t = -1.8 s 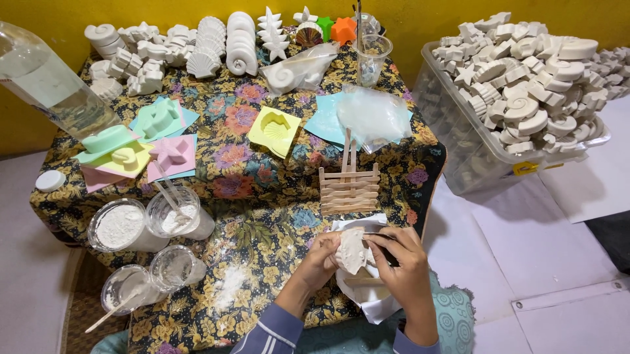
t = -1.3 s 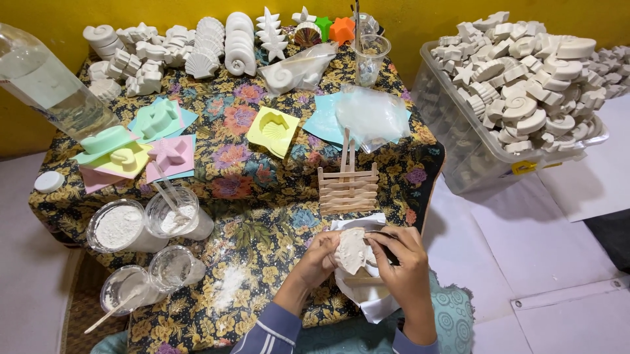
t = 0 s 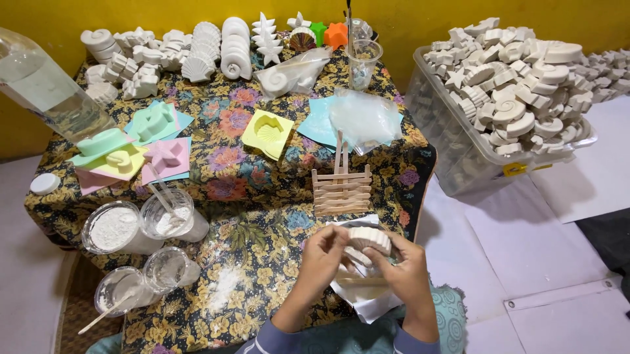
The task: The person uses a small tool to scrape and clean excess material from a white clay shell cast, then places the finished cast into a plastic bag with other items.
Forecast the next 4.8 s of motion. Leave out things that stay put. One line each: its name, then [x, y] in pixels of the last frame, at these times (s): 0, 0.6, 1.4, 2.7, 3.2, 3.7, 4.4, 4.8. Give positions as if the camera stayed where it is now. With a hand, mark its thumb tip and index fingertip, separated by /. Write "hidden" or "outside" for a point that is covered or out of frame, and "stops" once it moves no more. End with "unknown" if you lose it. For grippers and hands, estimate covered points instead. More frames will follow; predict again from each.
white scallop shell cast: [369, 240] [378, 245] [380, 233] [371, 243] [359, 233] [367, 232] [275, 263] [267, 258]
left hand: [347, 230]/[353, 245] [366, 237]/[367, 214] [375, 245]/[356, 205] [380, 264]/[361, 221] [369, 250]/[348, 222] [374, 256]/[346, 207] [250, 285]/[245, 269] [251, 284]/[248, 271]
right hand: [364, 253]/[369, 233] [380, 246]/[371, 241] [396, 234]/[384, 242] [395, 232]/[375, 226] [401, 235]/[388, 206] [369, 240]/[374, 215] [266, 282]/[274, 245] [262, 279]/[276, 240]

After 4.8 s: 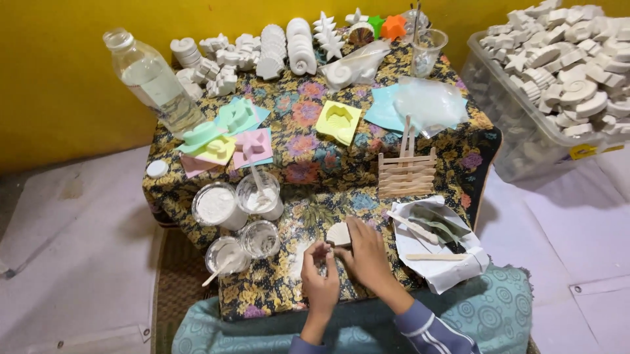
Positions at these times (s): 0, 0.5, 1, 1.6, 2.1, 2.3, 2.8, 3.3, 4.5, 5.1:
clear plastic bag: [431, 105] [431, 105] [424, 105] [446, 86] [473, 70] [482, 68] [536, 58] [403, 209] [324, 244] [334, 245]
left hand: [330, 254]/[325, 243] [333, 256]/[324, 240] [420, 180]/[422, 160] [455, 134]/[446, 116] [452, 129]/[464, 101] [457, 131]/[466, 101] [488, 128]/[481, 101] [402, 251]/[402, 238] [330, 254]/[343, 251] [348, 262]/[356, 256]
right hand: [335, 251]/[346, 218] [430, 126]/[423, 100] [429, 104]/[435, 105] [448, 95]/[456, 93] [482, 69]/[477, 84] [497, 66]/[489, 76] [586, 49]/[568, 56] [422, 173]/[416, 179] [359, 273]/[360, 258] [370, 256]/[379, 245]

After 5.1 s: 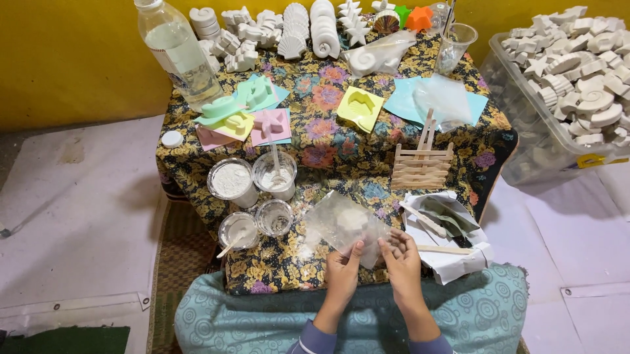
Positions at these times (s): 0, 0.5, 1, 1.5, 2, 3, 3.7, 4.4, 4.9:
white scallop shell cast: [351, 219] [351, 219] [351, 219] [351, 219] [349, 217] [426, 233] [420, 230] [386, 242] [381, 244]
clear plastic bag: [346, 227] [353, 228] [353, 226] [355, 235] [329, 238] [351, 232] [358, 233] [354, 237] [349, 237]
left hand: [362, 244]/[368, 239] [343, 233]/[343, 255] [334, 229]/[340, 232] [350, 238]/[353, 231] [317, 243]/[325, 245] [338, 237]/[342, 233] [345, 237]/[352, 236] [372, 240]/[374, 235] [373, 245]/[367, 229]
right hand: [382, 241]/[390, 230] [392, 243]/[388, 239] [385, 247]/[386, 228] [375, 257]/[369, 219] [354, 240]/[357, 201] [421, 259]/[448, 226] [414, 252]/[449, 203] [391, 260]/[406, 225] [398, 256]/[399, 234]

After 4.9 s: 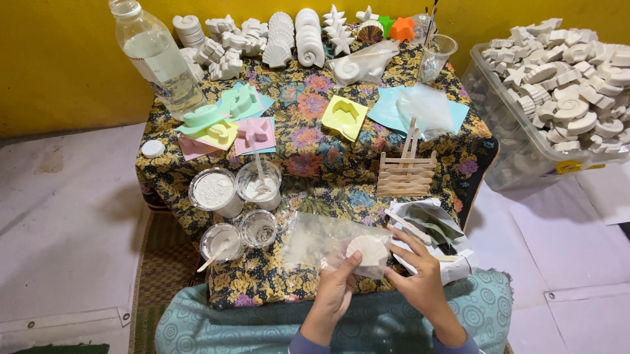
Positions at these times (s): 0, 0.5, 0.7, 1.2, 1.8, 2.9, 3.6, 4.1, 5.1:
white scallop shell cast: [367, 253] [360, 252] [360, 251] [371, 253] [356, 251] [343, 249] [345, 246] [347, 217] [348, 232]
clear plastic bag: [335, 246] [336, 244] [341, 244] [364, 242] [383, 248] [365, 230] [370, 227] [362, 192] [357, 216]
left hand: [359, 255]/[353, 238] [359, 255]/[363, 241] [361, 255]/[370, 247] [344, 245]/[349, 233] [353, 252]/[356, 241] [342, 251]/[334, 239] [341, 241]/[343, 234] [337, 211]/[347, 207] [332, 217]/[348, 218]
right hand: [383, 265]/[384, 242] [370, 265]/[372, 238] [376, 266]/[377, 228] [404, 265]/[388, 231] [441, 276]/[407, 228] [411, 236]/[418, 214] [428, 233]/[426, 231] [456, 94]/[457, 87] [436, 57]/[431, 53]

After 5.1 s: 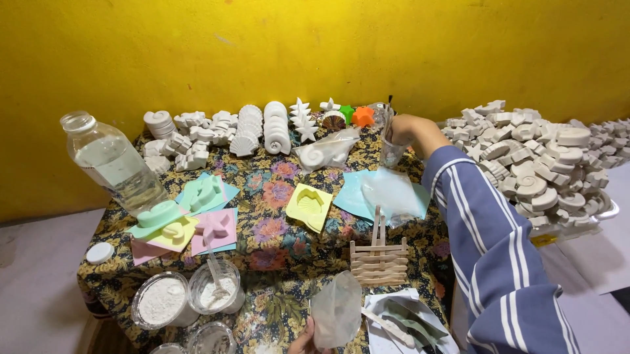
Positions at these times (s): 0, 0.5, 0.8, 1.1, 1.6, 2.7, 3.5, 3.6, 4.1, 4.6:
small clear paint packet: hidden hidden hidden hidden hidden [396, 217] [349, 288] [346, 294] hidden hidden
right hand: [399, 143]/[394, 139] [398, 145]/[398, 138] [398, 144]/[395, 137] [400, 144]/[393, 135] [401, 141]/[395, 142] [406, 218]/[386, 209] [367, 274]/[329, 289] [354, 275]/[328, 285] [358, 269]/[345, 260] [395, 120]/[393, 103]

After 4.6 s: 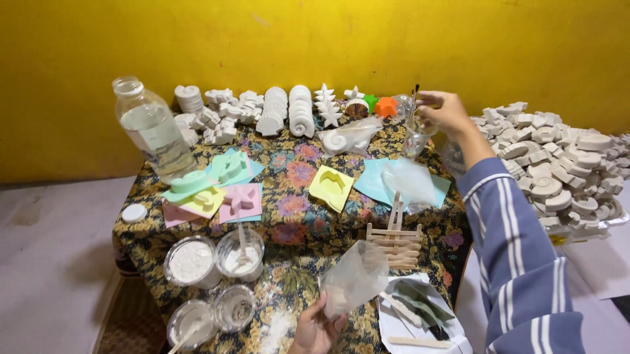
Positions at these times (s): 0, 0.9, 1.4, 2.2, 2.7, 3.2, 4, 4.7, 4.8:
white scallop shell cast: [336, 299] [334, 298] [331, 295] [331, 296] [330, 296] [331, 294] [340, 288] [343, 311] [343, 313]
clear plastic bag: [354, 278] [352, 276] [346, 270] [350, 273] [343, 284] [348, 279] [374, 258] [350, 298] [351, 297]
thin wooden paintbrush: [411, 118] [444, 78] [446, 230] [377, 267] [357, 280] [352, 285] [363, 268] [347, 290] hidden
left hand: [324, 291]/[334, 283] [322, 289]/[332, 283] [319, 290]/[330, 281] [322, 294]/[330, 282] [324, 295]/[332, 283] [320, 290]/[330, 282] [352, 299]/[343, 277] [339, 303]/[335, 301] [340, 303]/[335, 304]
right hand: [420, 111]/[419, 94] [446, 66]/[447, 63] [465, 242]/[497, 232] [380, 277]/[369, 269] [363, 291]/[358, 287] [375, 302]/[375, 295] [360, 287]/[352, 286] [347, 304]/[342, 302] [349, 303]/[349, 311]

